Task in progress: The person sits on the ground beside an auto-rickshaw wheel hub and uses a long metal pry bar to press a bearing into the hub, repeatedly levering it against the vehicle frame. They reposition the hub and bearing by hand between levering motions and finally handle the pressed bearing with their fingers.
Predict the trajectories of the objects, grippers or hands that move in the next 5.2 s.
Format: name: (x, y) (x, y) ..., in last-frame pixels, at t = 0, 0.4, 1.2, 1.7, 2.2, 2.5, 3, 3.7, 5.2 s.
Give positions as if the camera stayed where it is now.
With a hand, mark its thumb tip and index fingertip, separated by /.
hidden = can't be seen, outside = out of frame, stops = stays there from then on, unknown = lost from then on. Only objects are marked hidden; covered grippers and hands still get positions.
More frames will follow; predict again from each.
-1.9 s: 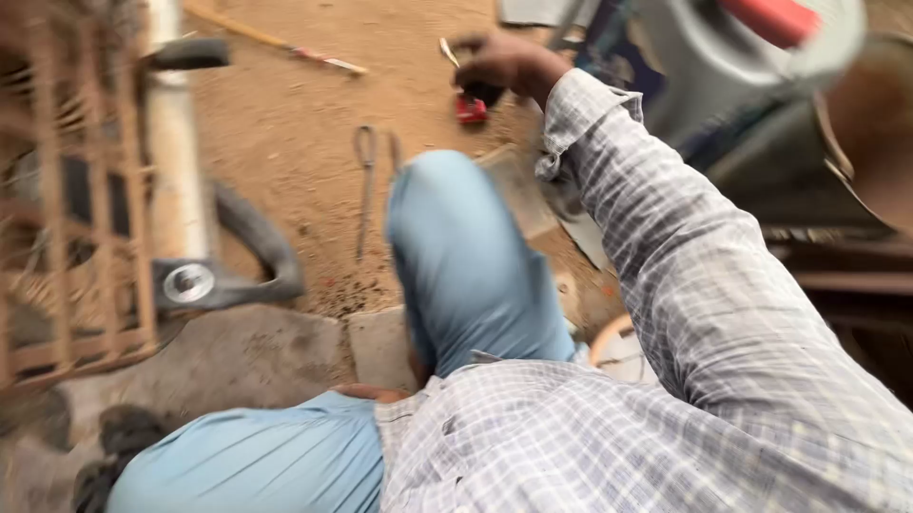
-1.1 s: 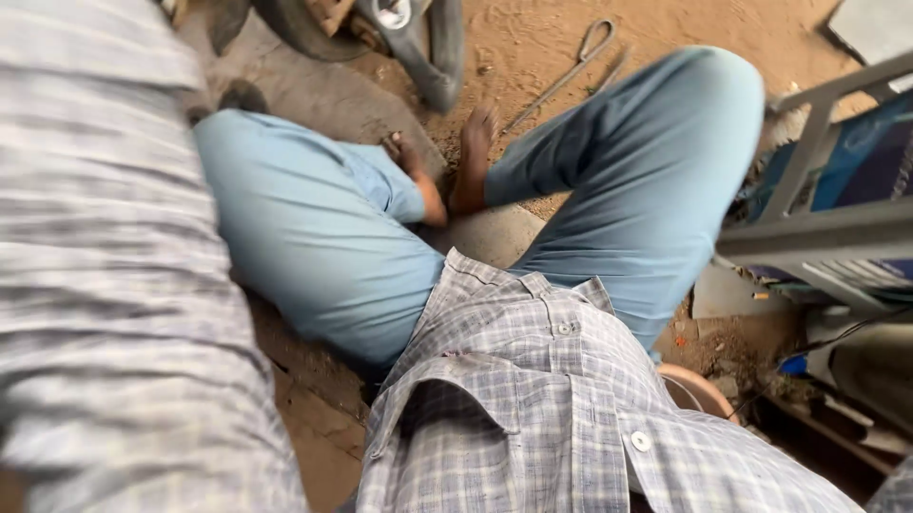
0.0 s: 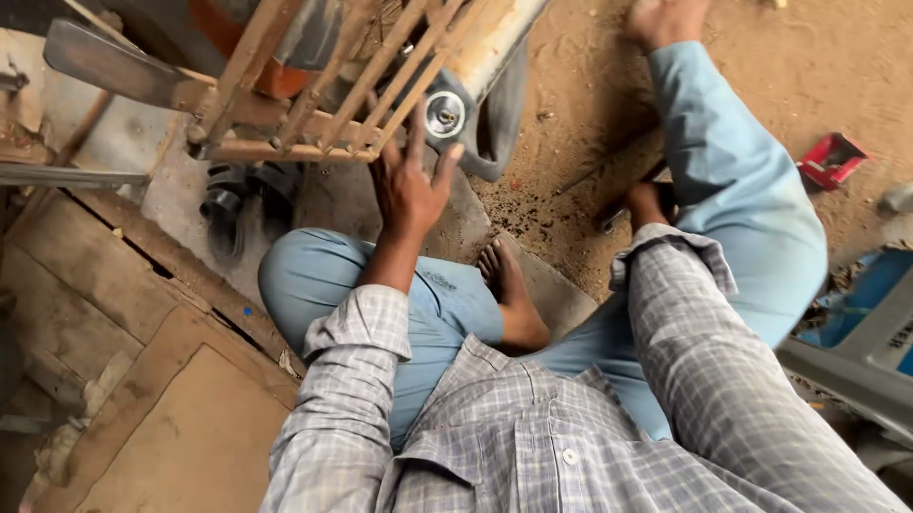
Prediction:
long metal pry bar: (638, 192) (645, 189) (570, 293) (522, 341) (544, 323) (519, 317) (527, 342) (551, 330) (492, 306)
rubber inner tube with metal valve: (471, 128) (459, 139) (465, 152) (465, 161) (471, 160) (468, 165) (467, 159) (463, 155) (466, 163)
left hand: (459, 154)/(415, 104) (455, 156)/(415, 106) (458, 168)/(413, 120) (463, 177)/(409, 133) (465, 179)/(413, 138) (466, 178)/(411, 133) (469, 179)/(413, 133) (465, 175)/(413, 137) (464, 173)/(411, 132)
right hand: (611, 29)/(625, 22) (627, 132)/(637, 126) (562, 197)/(555, 188) (512, 200)/(499, 190) (520, 192)/(500, 186) (511, 187)/(491, 183) (507, 180)/(488, 178) (514, 187)/(503, 180) (479, 181)/(469, 182)

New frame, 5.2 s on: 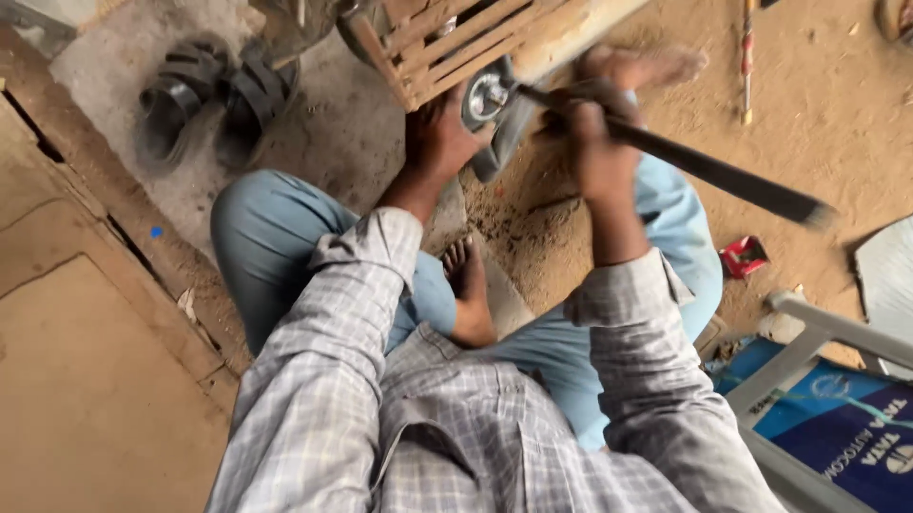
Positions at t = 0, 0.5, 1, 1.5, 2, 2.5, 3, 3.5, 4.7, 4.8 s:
long metal pry bar: (671, 152) (673, 134) (695, 121) (654, 144) (681, 154) (638, 140) (686, 185) (622, 155) (637, 213) (592, 175)
left hand: (490, 125)/(461, 64) (498, 127)/(469, 60) (496, 130)/(467, 58) (498, 128)/(475, 56) (498, 127)/(466, 57) (504, 130)/(474, 56) (501, 124)/(471, 51) (507, 125)/(472, 65) (505, 133)/(469, 61) (508, 132)/(475, 67)
right hand: (580, 102)/(562, 103) (576, 78)/(558, 70) (593, 75)/(581, 70) (588, 90)/(572, 89) (594, 84)/(566, 87) (568, 89)/(559, 80) (568, 98)/(545, 94) (538, 94)/(521, 98) (533, 120)/(519, 112) (529, 121)/(516, 117)

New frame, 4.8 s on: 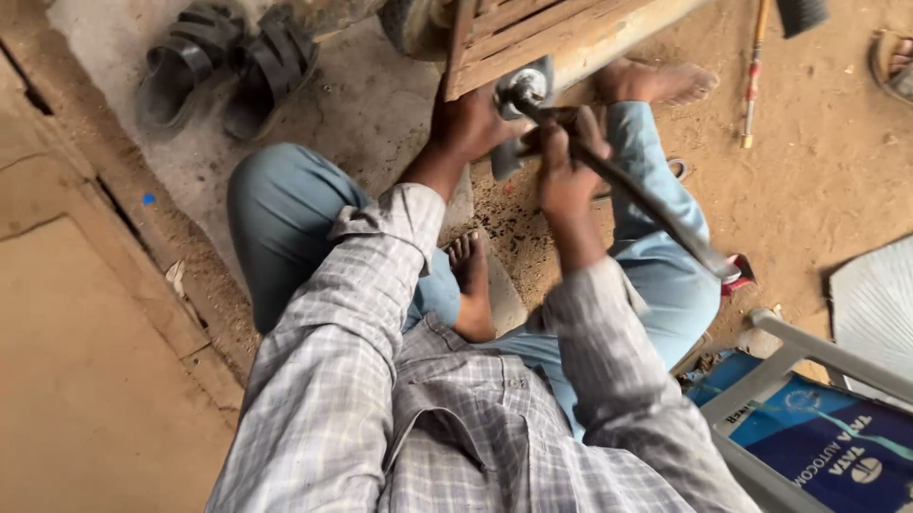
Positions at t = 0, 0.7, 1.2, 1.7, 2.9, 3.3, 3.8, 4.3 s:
long metal pry bar: (622, 182) (625, 184) (655, 235) (618, 194) (654, 245) (638, 245) (649, 231) (630, 222)
left hand: (528, 134)/(502, 65) (526, 126)/(509, 57) (533, 133)/(496, 56) (517, 121)/(489, 52) (518, 123)/(487, 43) (521, 127)/(491, 47) (517, 121)/(483, 39) (511, 118)/(479, 40)
right hand: (567, 123)/(552, 118) (566, 113)/(554, 111) (578, 134)/(566, 113) (559, 119)/(545, 113) (592, 132)/(572, 111) (582, 139)/(563, 121) (576, 131)/(559, 117) (574, 126)/(555, 113)

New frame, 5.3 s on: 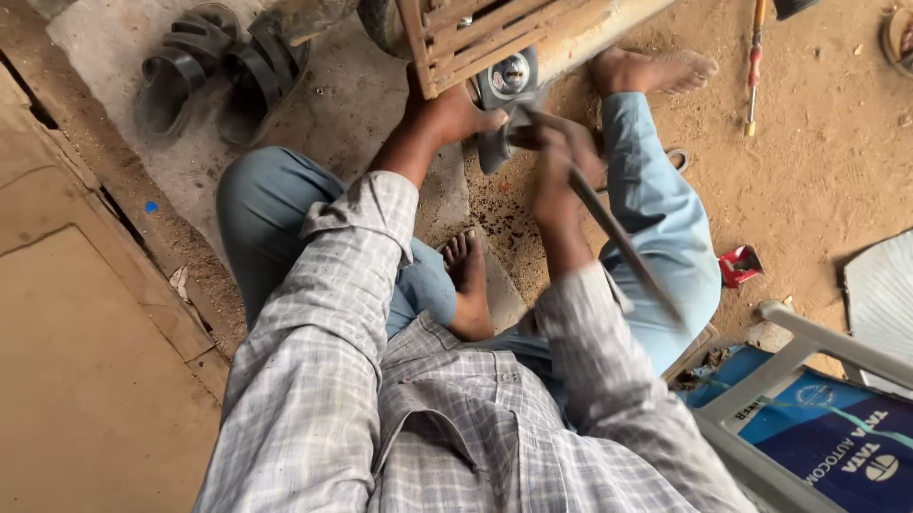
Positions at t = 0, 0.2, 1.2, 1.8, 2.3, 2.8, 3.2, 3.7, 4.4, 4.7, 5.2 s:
long metal pry bar: (605, 219) (628, 225) (667, 213) (676, 190) (619, 182) (631, 226) (599, 214) (635, 215) (660, 182) (702, 206) (714, 182)
left hand: (498, 123)/(466, 51) (499, 122)/(464, 48) (501, 127)/(468, 48) (502, 126)/(469, 49) (501, 129)/(464, 57) (501, 126)/(469, 54) (504, 127)/(467, 57) (504, 126)/(477, 51) (514, 117)/(472, 55) (504, 94)/(489, 65) (500, 98)/(487, 66)
right hand: (557, 132)/(539, 115) (572, 126)/(549, 109) (598, 106)/(576, 99) (595, 88)/(569, 77) (583, 109)/(558, 109) (583, 127)/(555, 113) (559, 120)/(538, 107) (562, 114)/(540, 108) (569, 103)/(555, 100) (624, 91)/(613, 92) (609, 88)/(581, 78)

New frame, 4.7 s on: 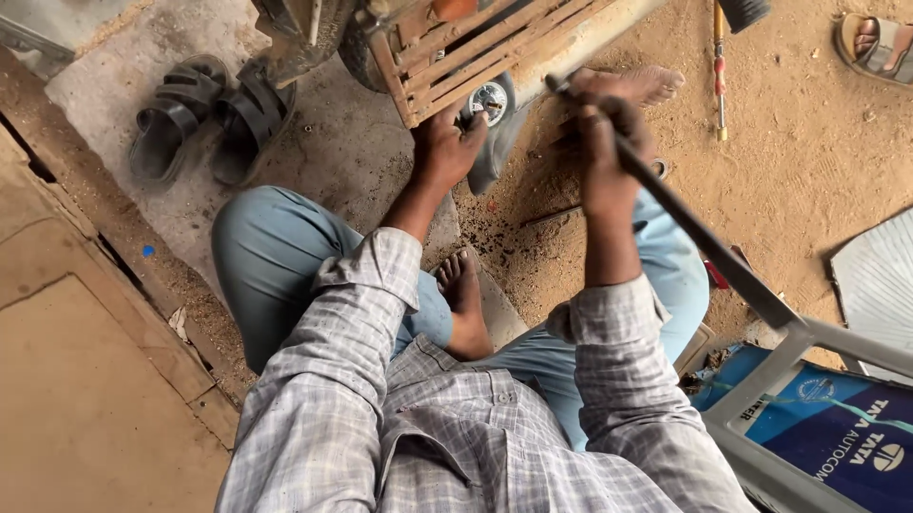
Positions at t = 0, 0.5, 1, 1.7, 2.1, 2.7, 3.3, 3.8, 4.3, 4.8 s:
long metal pry bar: (676, 208) (686, 185) (649, 142) (669, 102) (705, 113) (639, 116) (696, 154) (629, 123) (627, 107) (631, 88)
left hand: (482, 115)/(467, 88) (479, 119)/(465, 89) (484, 128)/(474, 89) (483, 120)/(458, 98) (481, 120)/(453, 99) (485, 122)/(456, 90) (476, 127)/(452, 110) (492, 127)/(467, 94) (487, 127)/(465, 100) (492, 122)/(466, 82)
right hand: (591, 105)/(582, 107) (578, 103)/(551, 96) (559, 95)/(543, 93) (597, 69)/(569, 83) (669, 69)/(640, 114) (583, 70)/(577, 105) (584, 92)/(572, 121) (569, 71)/(564, 104) (555, 81)/(551, 87) (565, 81)/(559, 74)

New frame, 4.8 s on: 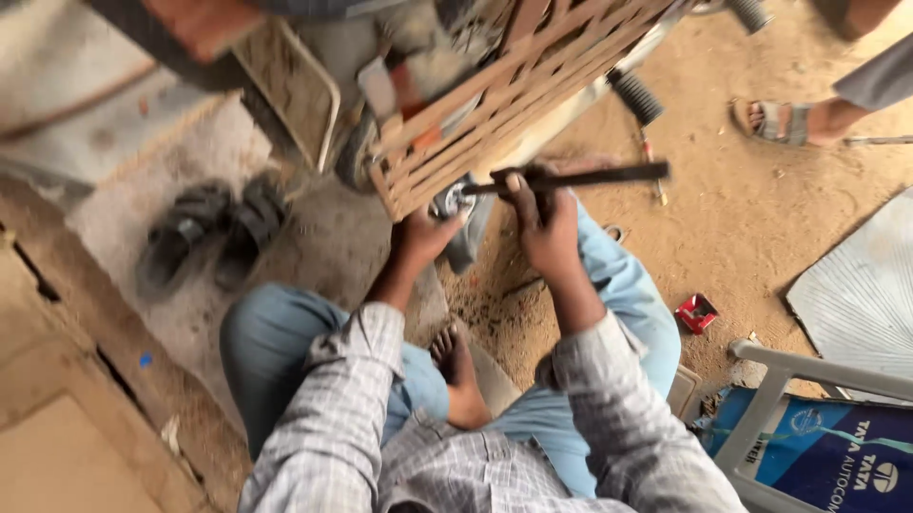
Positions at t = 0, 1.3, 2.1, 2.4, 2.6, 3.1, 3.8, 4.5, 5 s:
long metal pry bar: (568, 180) (546, 194) (522, 207) (527, 206) (564, 215) (593, 323) (595, 334) (592, 330) (554, 309)
left hand: (462, 211)/(436, 180) (458, 215)/(439, 175) (450, 252)/(403, 202) (465, 246)/(428, 196) (468, 245)/(440, 195) (467, 244)/(432, 202) (472, 240)/(438, 198) (466, 240)/(435, 197) (470, 258)/(443, 213)
right hand: (512, 179)/(508, 173) (505, 184)/(500, 181) (485, 195)/(481, 194) (481, 193)/(480, 194) (492, 198)/(483, 196) (499, 239)/(488, 235) (500, 237)/(487, 233) (499, 251)/(495, 240) (499, 254)/(487, 248)

